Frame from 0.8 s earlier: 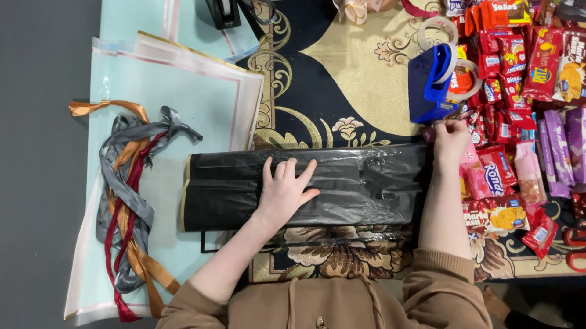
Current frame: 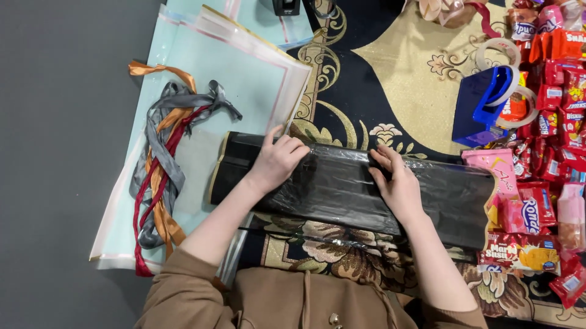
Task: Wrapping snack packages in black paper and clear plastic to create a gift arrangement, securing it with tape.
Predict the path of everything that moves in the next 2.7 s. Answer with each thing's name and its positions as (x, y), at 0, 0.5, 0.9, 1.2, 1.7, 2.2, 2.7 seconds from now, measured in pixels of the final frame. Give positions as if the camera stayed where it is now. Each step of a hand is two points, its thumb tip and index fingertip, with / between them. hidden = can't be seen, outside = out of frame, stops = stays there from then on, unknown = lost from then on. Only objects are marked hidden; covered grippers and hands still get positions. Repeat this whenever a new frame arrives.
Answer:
left hand: (303, 151)/(306, 150) (301, 145)/(305, 142) (318, 168)/(315, 150) (313, 166)/(319, 148) (309, 161)/(321, 149) (311, 164)/(323, 153) (313, 167)/(323, 157)
right hand: (372, 171)/(379, 149) (369, 170)/(371, 148) (378, 162)/(375, 143) (341, 159)/(330, 155) (336, 157)/(326, 150) (339, 160)/(327, 150) (342, 158)/(330, 153)

